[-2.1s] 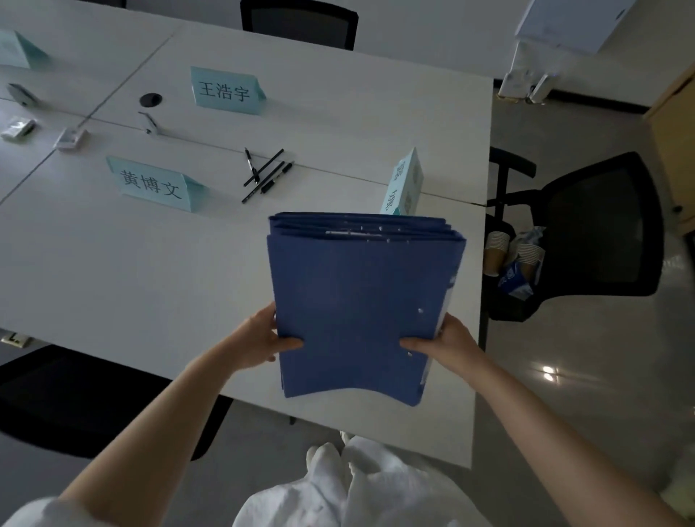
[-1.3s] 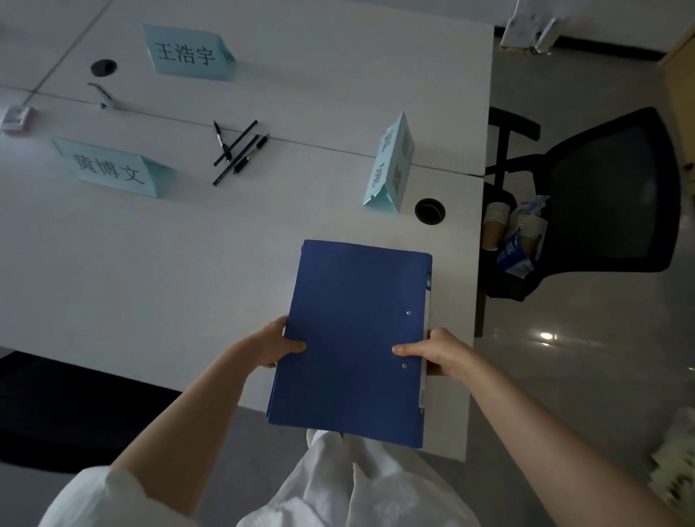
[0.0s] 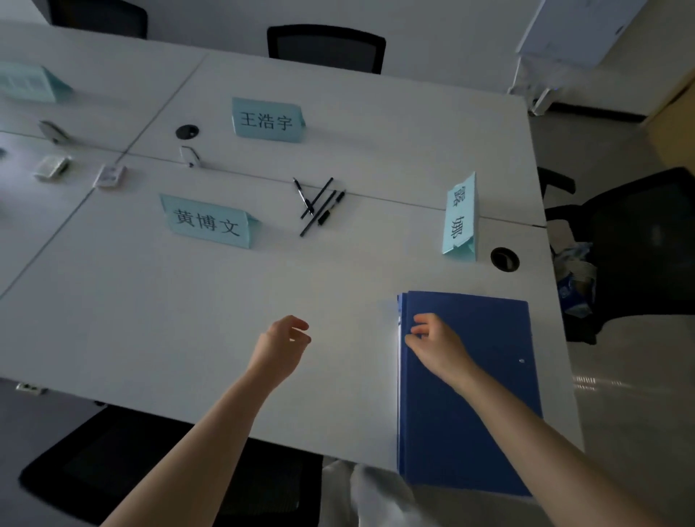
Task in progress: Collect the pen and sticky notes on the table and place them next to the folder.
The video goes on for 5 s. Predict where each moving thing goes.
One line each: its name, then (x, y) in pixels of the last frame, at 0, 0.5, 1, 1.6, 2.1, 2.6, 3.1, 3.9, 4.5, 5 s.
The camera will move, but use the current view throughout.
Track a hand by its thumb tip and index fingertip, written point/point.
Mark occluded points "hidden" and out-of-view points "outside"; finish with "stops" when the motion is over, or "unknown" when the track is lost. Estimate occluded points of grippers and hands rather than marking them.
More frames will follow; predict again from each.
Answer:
black click pen: (304, 197) (304, 197) (304, 197) (303, 184) (288, 191) (135, 364) outside outside outside outside
dark green pencil: (318, 198) (318, 198) (318, 198) (312, 183) (291, 182) (134, 341) outside outside outside outside
black click pen: (331, 208) (331, 208) (330, 213) (325, 197) (339, 211) (225, 337) outside outside outside (59, 171)
dark green pencil: (318, 213) (318, 213) (318, 213) (317, 214) (330, 227) (210, 362) outside outside outside (39, 172)
left hand: (300, 340)/(309, 332) (292, 218)/(294, 221) (302, 193)/(294, 194) (308, 196)/(298, 196) (291, 197)/(288, 203) (145, 361)/(153, 352) outside outside outside outside
right hand: (409, 334)/(415, 317) (355, 217)/(351, 221) (335, 198)/(344, 203) (320, 200)/(331, 207) (328, 211)/(335, 219) (212, 324)/(206, 335) outside outside outside (43, 184)/(50, 189)

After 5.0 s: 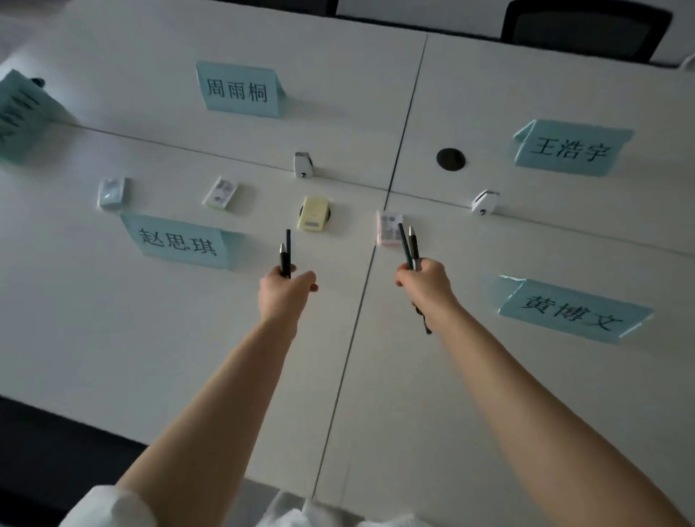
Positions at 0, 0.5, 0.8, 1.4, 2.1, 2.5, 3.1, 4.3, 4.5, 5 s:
black click pen: (283, 261) (306, 201) (310, 203) (154, 152) (109, 179) (107, 172) (135, 242) outside outside outside
dark green pencil: (289, 248) (310, 189) (313, 191) (149, 140) (107, 169) (103, 162) (131, 223) outside outside outside
black click pen: (415, 252) (393, 217) (394, 213) (259, 171) (230, 175) (245, 175) (276, 218) outside outside outside
dark green pencil: (409, 261) (387, 218) (388, 215) (257, 178) (225, 178) (239, 181) (270, 228) outside outside outside
yellow sticky note pad: (315, 213) (318, 208) (319, 210) (169, 159) (120, 184) (119, 178) (163, 242) outside outside outside
pink sticky note pad: (389, 228) (382, 220) (384, 218) (245, 181) (220, 183) (233, 188) (257, 244) outside outside outside
blue sticky note pad: (112, 193) (112, 193) (112, 193) (112, 193) (140, 193) (156, 211) (194, 254) outside outside outside
pale green sticky note pad: (220, 193) (220, 193) (220, 193) (220, 193) (217, 202) (235, 206) (251, 268) outside outside outside
left hand: (307, 279)/(303, 274) (330, 213)/(300, 209) (327, 219)/(302, 204) (175, 164)/(153, 165) (128, 188)/(96, 187) (120, 183)/(91, 182) (168, 253)/(151, 252) outside outside outside
right hand: (402, 272)/(399, 274) (372, 228)/(407, 225) (374, 228)/(407, 221) (229, 177)/(262, 185) (214, 192)/(239, 181) (223, 195)/(255, 185) (238, 250)/(269, 234) outside outside outside

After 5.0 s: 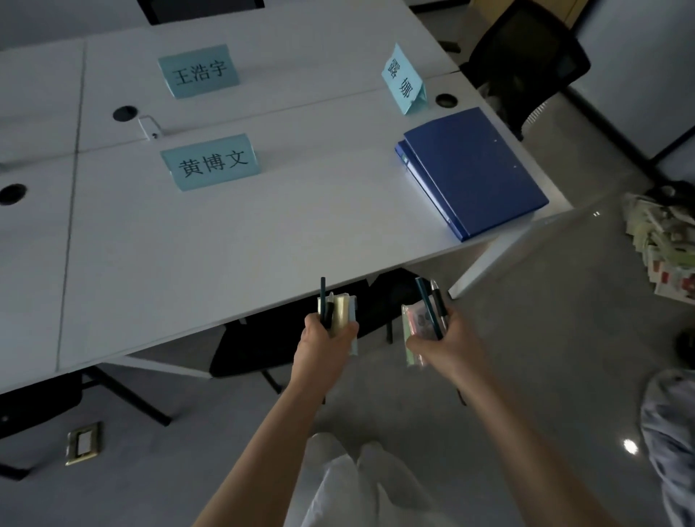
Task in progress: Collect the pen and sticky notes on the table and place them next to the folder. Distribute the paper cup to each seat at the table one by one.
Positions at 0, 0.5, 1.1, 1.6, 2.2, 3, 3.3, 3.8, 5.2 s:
black click pen: (329, 313) (361, 244) (361, 208) (364, 212) (393, 195) (433, 191) (433, 191) (433, 191) hidden
dark green pencil: (323, 298) (357, 232) (356, 201) (358, 202) (393, 186) (422, 195) (422, 195) (422, 195) hidden
black click pen: (439, 303) (436, 227) (405, 191) (402, 193) (427, 180) (433, 200) (433, 200) (433, 200) hidden
dark green pencil: (430, 310) (432, 237) (397, 200) (393, 201) (423, 190) (417, 199) (417, 199) (417, 199) hidden
yellow sticky note pad: (341, 312) (373, 246) (371, 210) stops
pink sticky note pad: (418, 323) (424, 240) (397, 200) (396, 199) (404, 201) stops
blue sticky note pad: (353, 317) (386, 246) (381, 206) hidden hidden (382, 228) (382, 228) (382, 228) hidden
pale green sticky note pad: (409, 342) (419, 252) (401, 208) hidden hidden hidden hidden hidden hidden
left hand: (352, 319)/(328, 323) (387, 247)/(366, 251) (383, 208)/(363, 220) (390, 204)/(366, 224) (396, 190)/(398, 190) (424, 189)/(423, 187) (435, 198)/(431, 194) (491, 196)/(484, 193) (531, 93)/(526, 92)
right hand: (409, 341)/(423, 323) (419, 250)/(428, 242) (392, 199)/(407, 198) (393, 204)/(407, 200) (424, 187)/(424, 184) (454, 171)/(447, 179) (485, 181)/(476, 185) (547, 182)/(538, 182) (547, 56)/(537, 60)

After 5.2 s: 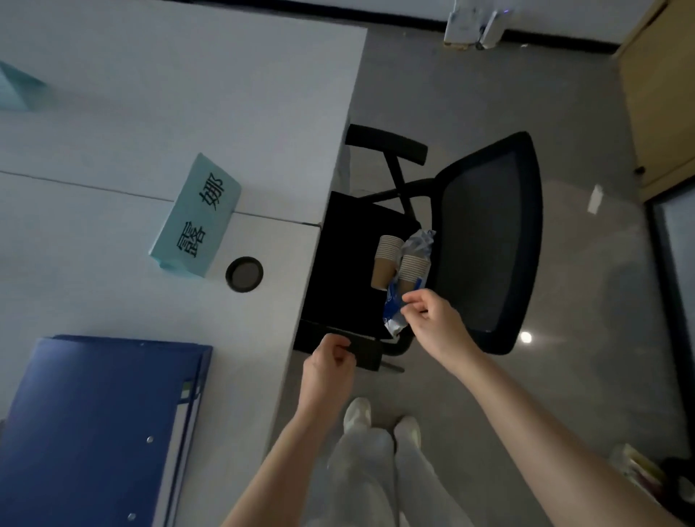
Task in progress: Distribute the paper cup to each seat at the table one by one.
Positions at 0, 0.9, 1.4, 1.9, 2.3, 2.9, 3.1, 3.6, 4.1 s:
stack of brown paper cups: (386, 262) (386, 262) (386, 255) (391, 250) (408, 291) (339, 399) (278, 479) (202, 504) (203, 451)
brown paper cup: hidden hidden hidden hidden hidden (330, 356) (255, 382) (275, 262) (268, 237)
left hand: (344, 353)/(349, 340) (375, 272)/(362, 265) (392, 267)/(373, 244) (403, 267)/(373, 228) (439, 321)/(389, 252) (394, 429)/(296, 363) (323, 486)/(215, 439) (214, 470)/(88, 483) (210, 414)/(84, 438)
right hand: (407, 304)/(401, 295) (388, 223)/(386, 217) (396, 236)/(396, 240) (402, 225)/(392, 226) (427, 257)/(412, 258) (350, 360)/(337, 358) (286, 358)/(275, 350) (288, 255)/(282, 259) (282, 252)/(279, 239)

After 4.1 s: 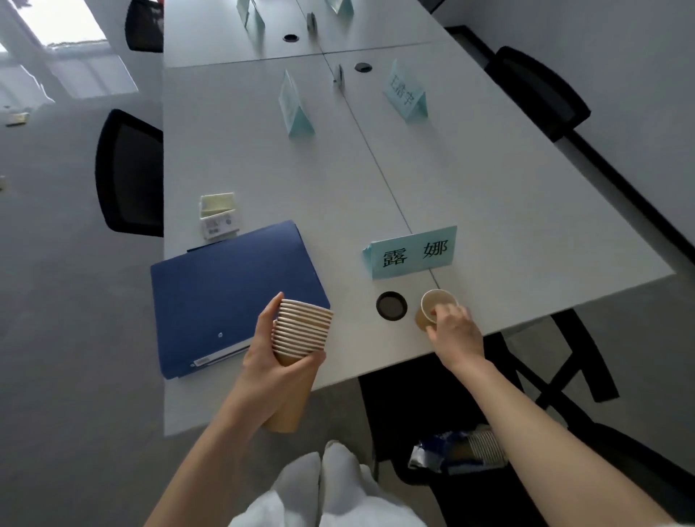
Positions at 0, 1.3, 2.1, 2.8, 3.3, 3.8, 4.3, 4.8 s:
stack of brown paper cups: (294, 361) outside outside outside (70, 41) (77, 29) outside outside
brown paper cup: hidden hidden outside (132, 105) (213, 116) (213, 117) (213, 117) hidden
left hand: (320, 353)/(284, 294) outside outside (8, 69)/(16, 50) (74, 46)/(86, 35) (84, 37)/(89, 22) (47, 3)/outside outside
right hand: (431, 325)/(437, 317) outside outside (109, 90)/(115, 91) (192, 102)/(195, 107) (117, 31)/(120, 31) outside outside

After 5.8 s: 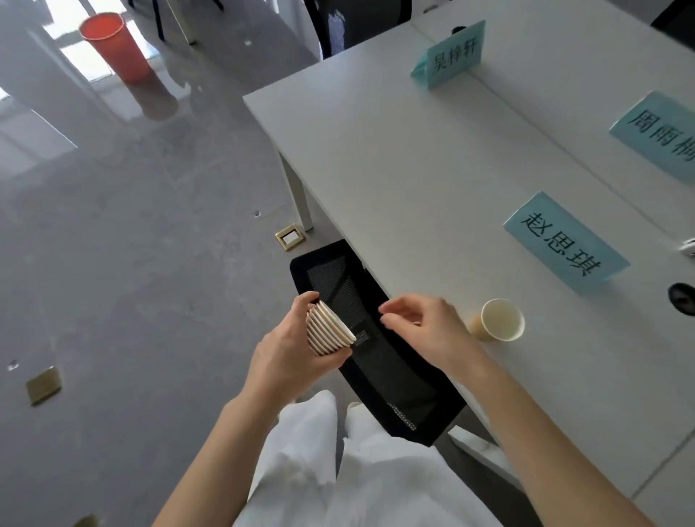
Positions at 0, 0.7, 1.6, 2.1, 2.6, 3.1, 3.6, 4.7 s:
stack of brown paper cups: (325, 330) (126, 258) (148, 47) outside outside outside outside outside
brown paper cup: hidden (72, 218) outside outside outside outside outside hidden
left hand: (350, 353)/(321, 298) (144, 275)/(135, 228) (161, 55)/(156, 34) outside outside outside outside outside
right hand: (384, 317)/(379, 312) (130, 254)/(138, 246) (220, 25)/(226, 26) outside outside (375, 19)/(374, 19) outside outside

